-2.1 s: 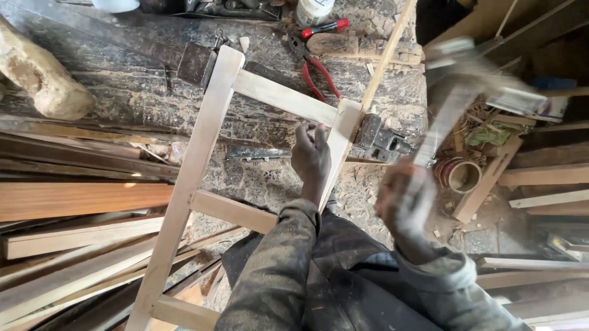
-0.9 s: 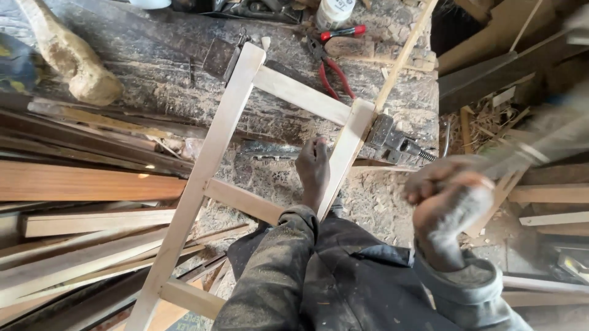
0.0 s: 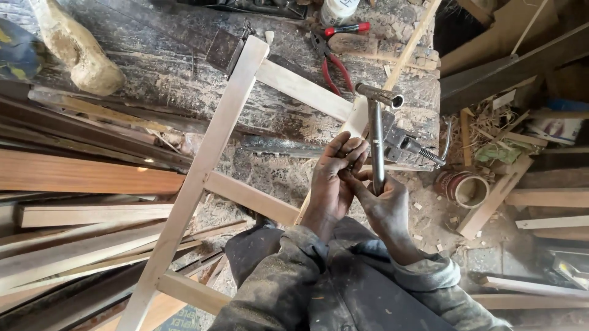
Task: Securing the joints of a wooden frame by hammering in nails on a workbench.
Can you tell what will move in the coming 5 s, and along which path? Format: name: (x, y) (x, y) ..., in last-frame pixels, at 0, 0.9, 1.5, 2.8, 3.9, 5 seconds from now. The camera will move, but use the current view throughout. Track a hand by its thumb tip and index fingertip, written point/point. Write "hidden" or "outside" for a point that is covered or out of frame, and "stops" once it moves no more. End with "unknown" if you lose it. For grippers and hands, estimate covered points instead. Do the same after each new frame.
metal pipe hammer: (377, 136) (422, 140) (413, 149) (399, 152) (389, 133) (377, 132)
handful of small nails: (351, 158) hidden hidden hidden hidden (337, 178)
left hand: (347, 160)/(347, 135) (358, 134)/(360, 132) (349, 120)/(351, 115) (344, 122)/(346, 117) (323, 158)/(326, 169) (327, 173)/(324, 154)
right hand: (344, 178)/(354, 179) (390, 180)/(391, 184) (385, 187)/(386, 193) (383, 174)/(373, 198) (384, 172)/(380, 185) (351, 177)/(349, 177)

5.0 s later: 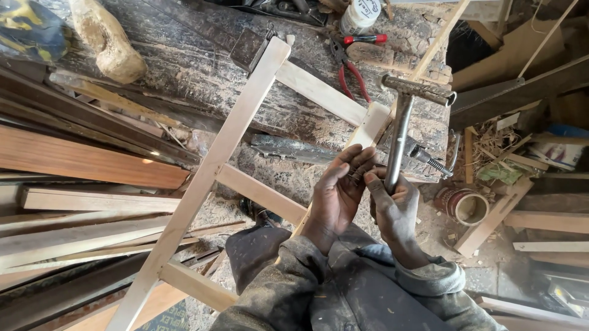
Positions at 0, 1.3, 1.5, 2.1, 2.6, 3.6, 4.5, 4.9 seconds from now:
metal pipe hammer: (399, 131) (378, 118) (372, 119) (380, 126) (355, 96) (314, 31) (438, 70) (431, 77)
left hand: (345, 169)/(344, 150) (342, 163)/(346, 155) (348, 158)/(348, 152) (277, 58)/(280, 52) (274, 62)/(277, 59) (278, 69)/(281, 64) (259, 73)/(260, 73) (260, 76)/(261, 76)
right hand: (370, 174)/(367, 174) (358, 162)/(356, 165) (354, 161)/(351, 164) (362, 165)/(364, 169) (342, 136)/(340, 146) (323, 80)/(313, 101) (352, 97)/(335, 119) (353, 101)/(337, 112)

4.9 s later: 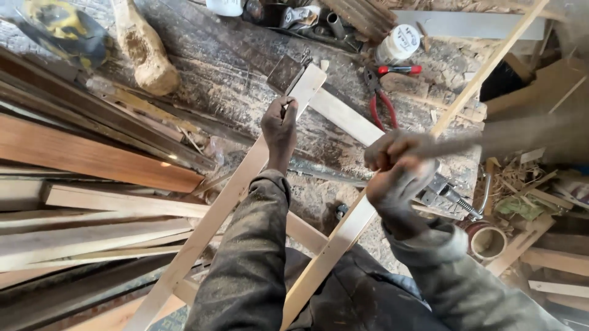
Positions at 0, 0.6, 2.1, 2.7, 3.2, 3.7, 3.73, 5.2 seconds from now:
metal pipe hammer: (488, 138) (353, 151) (390, 156) (387, 149) (398, 156) (386, 149) (384, 149) (320, 118)
left hand: (294, 102)/(294, 102) (292, 151)/(320, 139) (347, 192)/(354, 184) (335, 180)/(333, 176) (302, 95)/(305, 91) (301, 98)/(304, 93) (301, 98)/(303, 93) (278, 98)/(277, 95)
right hand: (402, 152)/(379, 156) (344, 195)/(350, 199) (369, 201)/(368, 205) (377, 187)/(376, 207) (388, 193)/(387, 213) (379, 188)/(378, 208) (377, 188)/(376, 208) (344, 162)/(340, 180)

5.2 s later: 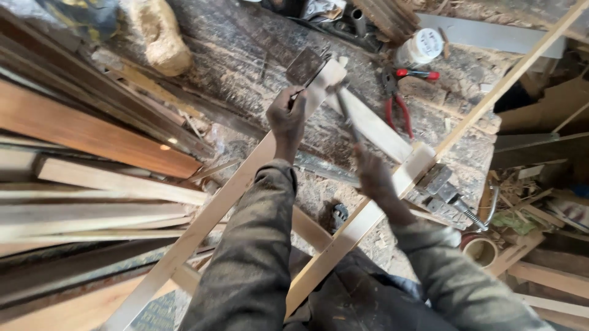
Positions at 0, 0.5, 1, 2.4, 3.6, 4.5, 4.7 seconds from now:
metal pipe hammer: (347, 115) (347, 99) (386, 131) (390, 177) (360, 119) (382, 103) (370, 114)
left hand: (303, 90)/(302, 86) (303, 89)/(301, 88) (274, 76)/(272, 76) (314, 105)/(309, 103) (312, 106)/(308, 104) (318, 102)/(315, 100) (319, 102)/(316, 102)
right hand: (368, 163)/(359, 180) (361, 141)/(356, 165) (391, 169)/(382, 199) (396, 213)/(388, 236) (366, 154)/(359, 179) (388, 155)/(368, 174) (362, 143)/(355, 167)

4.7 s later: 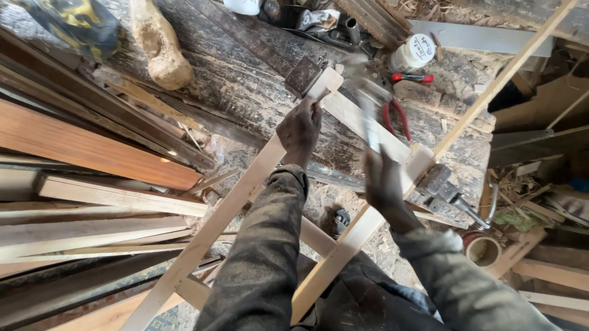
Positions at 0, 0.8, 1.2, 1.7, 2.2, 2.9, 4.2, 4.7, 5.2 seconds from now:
metal pipe hammer: (368, 115) (462, 199) (451, 199) (426, 191) (450, 219) (437, 196) (453, 196) (451, 201) (465, 176)
thin metal nail punch: (321, 96) (397, 179) (399, 174) (401, 173) (402, 174) (399, 169) (400, 166) (406, 162) (406, 162)
left hand: (317, 106)/(314, 106) (392, 186)/(387, 185) (394, 183)/(389, 183) (400, 181)/(393, 183) (397, 182)/(393, 184) (397, 180)/(394, 179) (395, 178)/(393, 179) (398, 168)/(394, 170) (398, 170)/(395, 170)
right hand: (361, 143)/(356, 168) (476, 242)/(450, 256) (466, 243)/(439, 258) (445, 232)/(426, 251) (437, 255)/(432, 234) (455, 236)/(433, 255) (468, 237)/(438, 257) (468, 243)/(439, 258) (486, 229)/(454, 245)

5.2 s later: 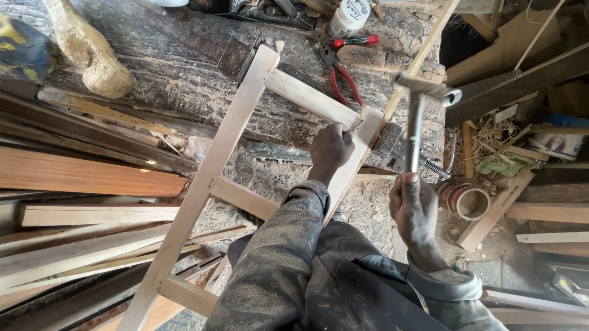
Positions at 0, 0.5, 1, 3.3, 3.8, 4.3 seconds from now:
metal pipe hammer: (415, 129) (401, 148) (357, 167) (205, 80) stops
thin metal nail punch: (356, 126) (355, 126) (301, 162) hidden hidden hidden
bar clamp screw with crank handle: (451, 165) (451, 165) (451, 165) (460, 176) (458, 177) (443, 182)
left hand: (349, 135)/(349, 136) (346, 133)/(346, 133) (297, 163)/(301, 175) (245, 304)/(236, 296) (244, 302)/(242, 324) (240, 322)/(225, 309)
right hand: (418, 174)/(396, 196) (401, 176)/(386, 199) (353, 201)/(361, 214) (484, 205)/(495, 214) (465, 195)/(484, 197) (423, 182)/(416, 195)

